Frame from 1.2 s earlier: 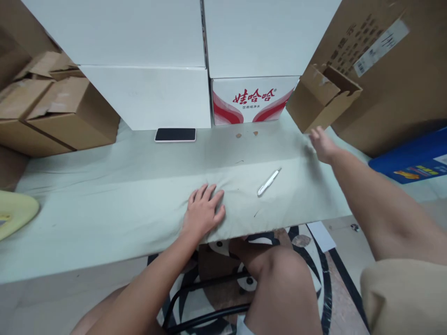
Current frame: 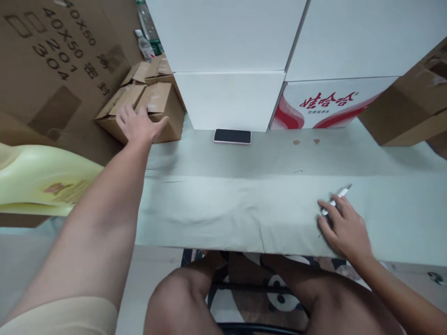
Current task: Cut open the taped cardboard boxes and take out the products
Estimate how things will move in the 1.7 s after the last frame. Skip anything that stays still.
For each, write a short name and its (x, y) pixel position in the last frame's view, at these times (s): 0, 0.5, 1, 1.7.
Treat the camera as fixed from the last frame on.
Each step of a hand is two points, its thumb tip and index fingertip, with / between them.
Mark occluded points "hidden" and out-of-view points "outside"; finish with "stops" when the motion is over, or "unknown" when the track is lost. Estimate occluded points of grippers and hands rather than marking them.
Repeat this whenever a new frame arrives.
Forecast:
small taped cardboard box: (161, 110) (165, 116) (209, 181) (250, 180)
left hand: (165, 118)/(143, 110) (179, 123)/(155, 111) (230, 210)/(205, 200) (259, 223)/(250, 201)

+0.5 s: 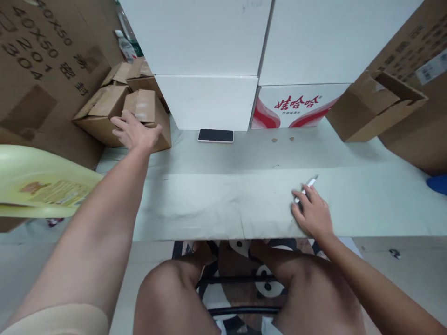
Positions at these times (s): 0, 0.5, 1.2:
small taped cardboard box: (147, 117) (190, 177) (228, 175)
left hand: (162, 124)/(137, 112) (209, 202)/(186, 194) (237, 213)/(229, 193)

